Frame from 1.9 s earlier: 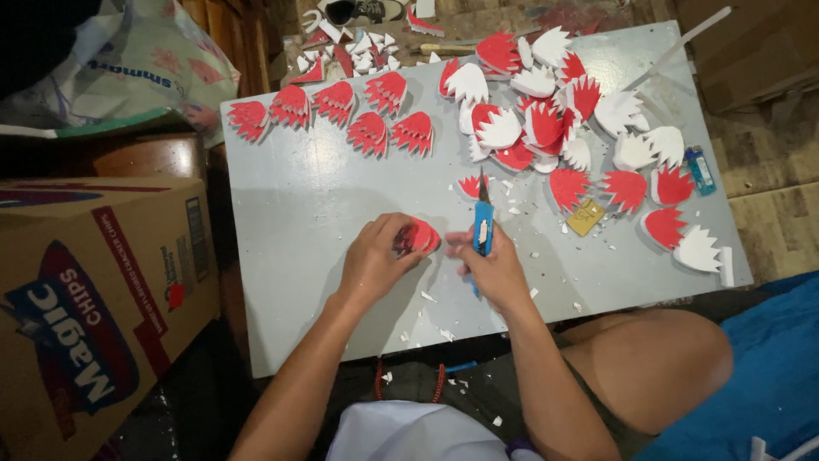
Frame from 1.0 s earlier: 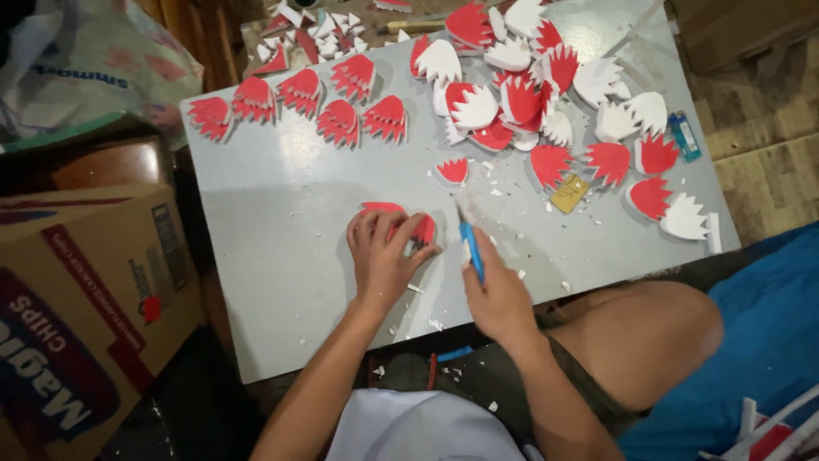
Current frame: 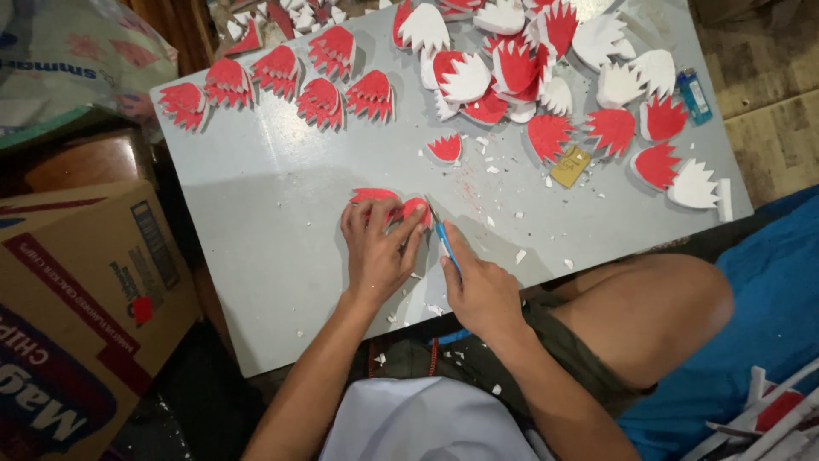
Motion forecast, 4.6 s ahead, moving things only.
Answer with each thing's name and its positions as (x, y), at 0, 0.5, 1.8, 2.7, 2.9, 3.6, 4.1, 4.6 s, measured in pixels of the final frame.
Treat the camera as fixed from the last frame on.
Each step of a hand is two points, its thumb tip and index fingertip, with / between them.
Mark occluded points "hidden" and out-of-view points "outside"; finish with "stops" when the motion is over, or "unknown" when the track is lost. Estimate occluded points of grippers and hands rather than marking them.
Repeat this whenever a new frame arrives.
blue utility knife: (444, 239) (437, 253) (438, 243) (485, 247) (457, 247) (447, 251) (508, 299) (470, 223)
medium red spiky foam petal: (415, 214) (413, 216) (413, 216) (416, 221) (418, 221) (417, 221) (422, 225) (417, 238)
left hand: (423, 226)/(425, 212) (422, 226)/(423, 212) (424, 226)/(423, 212) (428, 236)/(425, 218) (429, 235)/(426, 221) (425, 234)/(427, 222) (433, 237)/(427, 217) (428, 258)/(413, 234)
right hand: (449, 263)/(451, 224) (442, 283)/(449, 246) (443, 270)/(448, 233) (481, 272)/(494, 222) (466, 282)/(464, 237) (457, 284)/(456, 246) (501, 327)/(509, 294) (438, 237)/(456, 225)

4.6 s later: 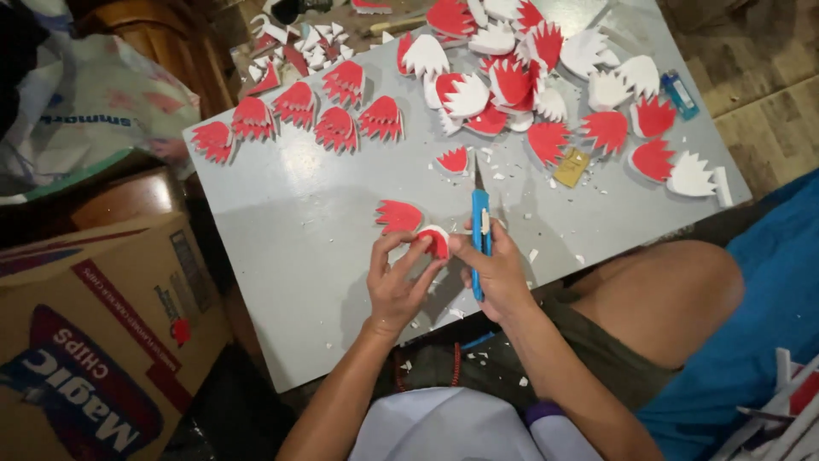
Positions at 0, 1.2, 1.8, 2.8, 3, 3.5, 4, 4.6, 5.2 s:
blue utility knife: (481, 225) (478, 219) (461, 265) (477, 261) (472, 244) (465, 242) (464, 237) (464, 234) (488, 255)
medium red spiky foam petal: (433, 242) (427, 251) (406, 238) (425, 217) (431, 213) stops
left hand: (444, 260)/(428, 237) (430, 259)/(418, 239) (412, 248)/(402, 234) (429, 224)/(425, 208) (436, 220)/(434, 205) stops
right hand: (452, 239)/(468, 229) (447, 248)/(466, 228) (463, 277)/(459, 244) (480, 281)/(480, 247) (477, 264)/(477, 231) (471, 262)/(468, 230) (472, 257)/(471, 229) (472, 253)/(471, 226) (496, 273)/(493, 244)

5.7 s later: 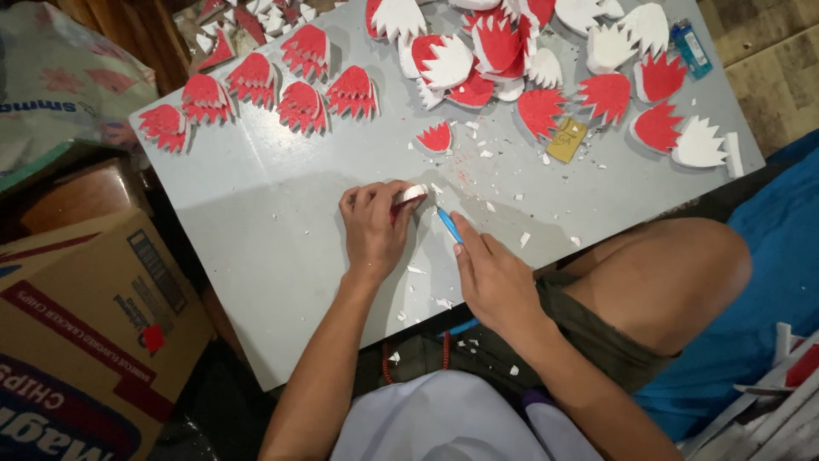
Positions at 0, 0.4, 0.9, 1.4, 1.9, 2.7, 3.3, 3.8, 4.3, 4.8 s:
blue utility knife: (449, 225) (455, 211) (433, 192) (467, 168) (425, 156) (436, 160) (425, 157) (424, 157) (447, 174) (426, 167)
medium red spiky foam petal: (412, 196) (412, 196) (405, 218) (437, 185) (377, 193) (391, 185) stops
large red spiky foam petal: (372, 205) (372, 205) (372, 205) (380, 201) (371, 200) (384, 192) (384, 190) stops
left hand: (416, 203)/(409, 187) (418, 204)/(408, 188) (414, 227)/(406, 207) (395, 229)/(369, 189) (388, 214)/(373, 178) (408, 208)/(392, 169) (402, 202)/(392, 169) (403, 200)/(391, 168) (404, 200)/(400, 175) (407, 199)/(404, 174)
right hand: (459, 248)/(453, 214) (457, 230)/(458, 199) (424, 226)/(428, 189) (444, 194)/(459, 172) (414, 177)/(423, 163) (424, 187)/(432, 166) (417, 184)/(422, 162) (415, 185)/(419, 165) (452, 202)/(450, 179) (433, 191)/(428, 165)

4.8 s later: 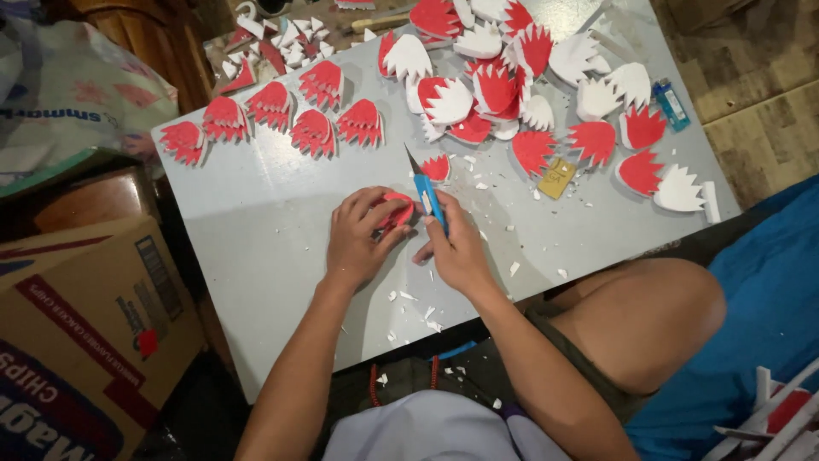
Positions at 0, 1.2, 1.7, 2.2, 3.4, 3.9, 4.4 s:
blue utility knife: (427, 197) (431, 231) (430, 225) (432, 224) (435, 228) (465, 241) (432, 225)
right hand: (433, 220)/(429, 196) (442, 257)/(435, 220) (444, 256)/(436, 216) (446, 257)/(438, 216) (451, 260)/(444, 223) (479, 273)/(470, 229) (449, 256)/(442, 221)

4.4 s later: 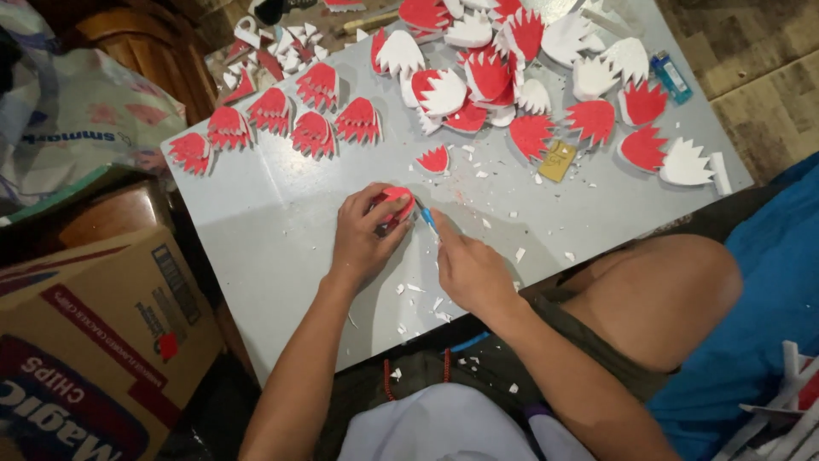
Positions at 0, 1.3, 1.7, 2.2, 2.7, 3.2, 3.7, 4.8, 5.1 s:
blue utility knife: (427, 219) (480, 218) (481, 202) (589, 110) (533, 131) (465, 185) (470, 180) (467, 169) (464, 170)
medium red spiky foam petal: (398, 204) (272, 156) (264, 160) (263, 152) (250, 158) stops
large red spiky foam petal: (393, 210) (272, 165) (263, 167) (261, 161) (251, 167) stops
small red spiky foam petal: (434, 160) (434, 160) (434, 160) (434, 160) (431, 161) (402, 195) (398, 213) (413, 208) (412, 208)
red spiky foam petal: (531, 136) (531, 136) (531, 136) (531, 136) (518, 140) (439, 201) (409, 207) (411, 195) (410, 196)
left hand: (410, 224)/(409, 199) (288, 165)/(267, 143) (279, 163)/(262, 144) (279, 163)/(238, 144) (441, 177)/(424, 152) (407, 204)/(396, 190) (414, 221)/(402, 202) (416, 224)/(389, 182) (413, 222)/(392, 184)
right hand: (446, 249)/(438, 214) (472, 242)/(482, 220) (472, 229)/(475, 224) (563, 140)/(583, 138) (516, 164)/(540, 157) (452, 225)/(459, 193) (443, 214)/(444, 187) (425, 213)/(454, 195) (427, 216)/(454, 196)

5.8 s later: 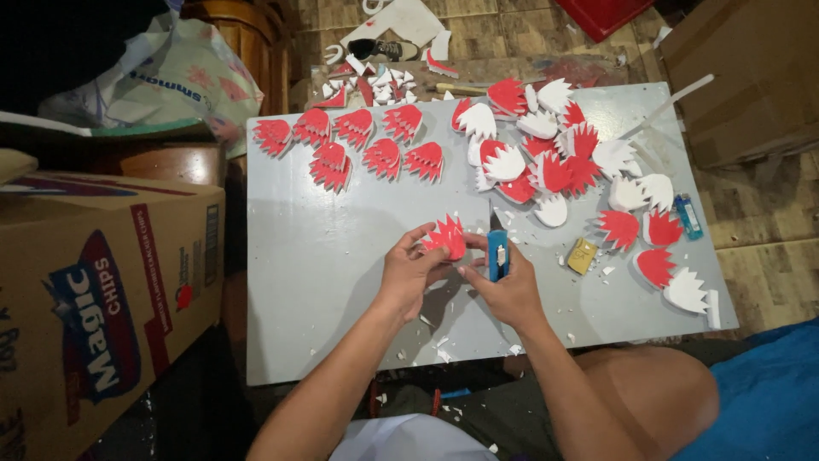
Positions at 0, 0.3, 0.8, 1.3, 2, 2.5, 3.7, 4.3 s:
blue utility knife: (498, 251) (500, 251) (501, 241) (490, 246) (481, 279) (464, 267) (443, 269) (436, 295)
small red spiky foam petal: (443, 245) (444, 247) (445, 255) (440, 274) (412, 252) (413, 257) (422, 254) (420, 255)
red spiky foam petal: (449, 236) (449, 239) (441, 247) (445, 269) (416, 248) (420, 252) (430, 251) (428, 252)
left hand: (450, 251)/(433, 225) (453, 256)/(437, 228) (453, 269)/(424, 228) (437, 289)/(439, 272) (419, 267)/(412, 243) (423, 266)/(417, 242) (431, 267)/(424, 249) (431, 270)/(422, 252)
right hand: (457, 271)/(473, 253) (459, 267)/(475, 257) (461, 263)/(485, 260) (456, 274)/(480, 268) (457, 303)/(470, 304) (473, 287)/(465, 264) (449, 308)/(454, 270) (440, 335)/(446, 298)

